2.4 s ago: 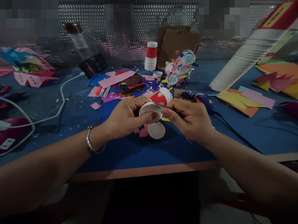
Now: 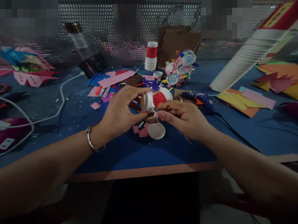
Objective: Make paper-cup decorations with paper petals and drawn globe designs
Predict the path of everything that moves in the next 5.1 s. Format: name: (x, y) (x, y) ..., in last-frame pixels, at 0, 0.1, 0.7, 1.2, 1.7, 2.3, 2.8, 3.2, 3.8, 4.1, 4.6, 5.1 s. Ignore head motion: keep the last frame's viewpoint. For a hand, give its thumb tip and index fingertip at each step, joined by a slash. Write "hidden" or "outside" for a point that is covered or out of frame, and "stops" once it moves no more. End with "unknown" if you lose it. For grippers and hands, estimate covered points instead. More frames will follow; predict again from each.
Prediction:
white cut-off paper cup base: (147, 102) (147, 102) (146, 103) (146, 103) (148, 105) (147, 107) (145, 111) (149, 126) (148, 126) (149, 127) (153, 122) (151, 113)
small metal snips: (161, 111) (161, 111) (160, 112) (160, 112) (162, 111) (161, 110) (165, 104) (162, 114) (164, 112) (166, 111) (171, 106) (163, 109)
left hand: (153, 114)/(154, 93) (154, 115)/(154, 93) (154, 116)/(154, 93) (153, 114)/(153, 93) (152, 117)/(155, 97) (146, 115)/(158, 100) (152, 112)/(151, 115) (160, 131)/(157, 130) (161, 129)/(157, 131) (165, 131)/(157, 133) (166, 125)/(156, 129) (160, 114)/(159, 114)
right hand: (155, 114)/(156, 117) (155, 114)/(156, 118) (155, 115)/(158, 121) (155, 116)/(157, 122) (159, 110)/(161, 119) (158, 112)/(166, 122) (163, 106)/(167, 115) (153, 123)/(161, 123) (154, 125)/(162, 124) (157, 125)/(161, 123) (160, 117)/(163, 119) (159, 116)/(161, 117)

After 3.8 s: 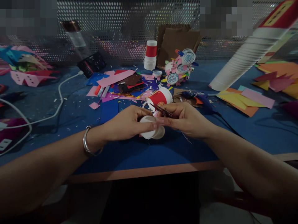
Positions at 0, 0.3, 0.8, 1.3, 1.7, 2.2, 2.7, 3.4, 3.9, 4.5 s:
white cut-off paper cup base: (148, 126) (149, 127) (153, 122) (150, 113) (151, 116) (151, 116) (150, 115) (152, 114) (147, 111) (150, 113)
small metal snips: (164, 112) (166, 111) (171, 106) (163, 109) (165, 112) (166, 113) (166, 112) (166, 110) stops
left hand: (161, 129)/(156, 131) (165, 131)/(157, 133) (166, 125)/(156, 129) (160, 114)/(158, 114) (166, 119)/(161, 120) (160, 118)/(159, 120) (161, 119)/(156, 121) (163, 117)/(154, 120) (163, 112)/(155, 111) (165, 116)/(158, 113)
right hand: (154, 125)/(161, 124) (157, 126)/(161, 123) (160, 118)/(163, 119) (158, 116)/(161, 117) (157, 121)/(164, 118) (157, 120)/(167, 121) (157, 118)/(166, 120) (156, 118)/(164, 118) stops

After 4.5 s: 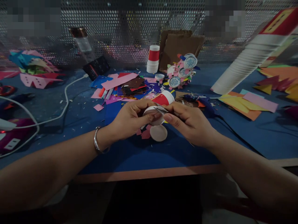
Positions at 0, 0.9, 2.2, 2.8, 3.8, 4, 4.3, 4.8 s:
white cut-off paper cup base: (154, 115) (154, 116) (155, 117) (150, 111) (159, 109) (160, 111) (160, 115) (158, 118)
small metal snips: (168, 111) (167, 112) (168, 113) (166, 112) (174, 108) (175, 109) (173, 113) (175, 115)
left hand: (168, 118)/(162, 116) (168, 118)/(162, 117) (169, 120)/(162, 120) (159, 111)/(153, 109) (159, 100)/(160, 114) (164, 101)/(162, 113) (167, 103)/(163, 115) (162, 104)/(164, 118)
right hand: (161, 119)/(166, 122) (163, 117)/(169, 121) (162, 118)/(171, 122) (156, 119)/(166, 119) (166, 113)/(167, 118) (167, 113)/(168, 118) (165, 120)/(168, 124) (166, 124)/(173, 128)

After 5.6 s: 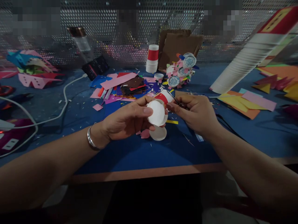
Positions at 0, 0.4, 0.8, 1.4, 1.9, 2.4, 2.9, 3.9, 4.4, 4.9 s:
white cut-off paper cup base: (157, 113) (159, 114) (152, 113) (150, 115) (149, 117) (148, 117) (146, 109) (135, 119) (133, 115) (128, 116)
small metal snips: (174, 100) (176, 102) (172, 100) (167, 110) (166, 112) (167, 111) (166, 112) (169, 115) stops
left hand: (158, 112)/(160, 105) (162, 118)/(163, 108) (159, 112)/(160, 110) (161, 109)/(157, 114) (158, 114)/(154, 118) (157, 111)/(154, 119) (153, 103)/(149, 108) (135, 109)/(137, 108) (136, 114)/(142, 107) (136, 100)/(138, 98)
right hand: (163, 105)/(173, 113) (164, 105)/(171, 111) (165, 106)/(169, 109) (159, 115)/(163, 116) (159, 117)/(164, 121) (160, 114)/(164, 119) (161, 116)/(168, 118) (163, 120)/(165, 113) stops

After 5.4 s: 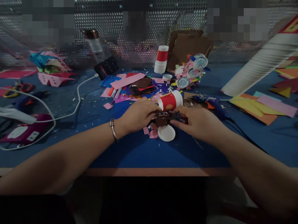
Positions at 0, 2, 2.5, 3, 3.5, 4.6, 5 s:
red paper strip: hidden hidden (142, 75) (148, 96) (151, 102) (153, 105) (153, 105)

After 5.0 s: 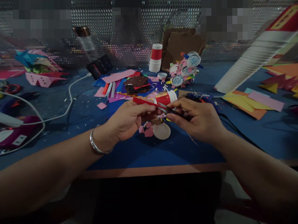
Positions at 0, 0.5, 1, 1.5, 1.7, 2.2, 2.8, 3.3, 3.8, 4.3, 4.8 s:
small metal snips: (170, 110) (171, 110) (171, 111) (174, 106) (174, 106) (173, 107) (174, 106) (174, 104) (175, 100) (175, 102) (171, 108)
red paper strip: (146, 103) (151, 108) (150, 106) (146, 102) (146, 103) (148, 105) (148, 104) (148, 107) (156, 114) (163, 117) (163, 118)
left hand: (159, 108)/(159, 107) (156, 98)/(159, 103) (149, 101)/(154, 107) (155, 105)/(151, 101) (156, 105)/(150, 103) (159, 107)/(153, 106) (158, 106)/(158, 108) (161, 116)/(151, 112) (162, 125)/(163, 122) (166, 125)/(166, 128) (180, 115)/(165, 121)
right hand: (166, 116)/(166, 112) (166, 116)/(166, 113) (167, 116)/(166, 114) (168, 111)/(171, 110) (168, 111)/(171, 111) (167, 113)/(168, 111) (169, 110)/(170, 111) (169, 109)/(171, 105) (169, 105)/(172, 103) (164, 111)/(170, 112) (165, 112)/(169, 119)

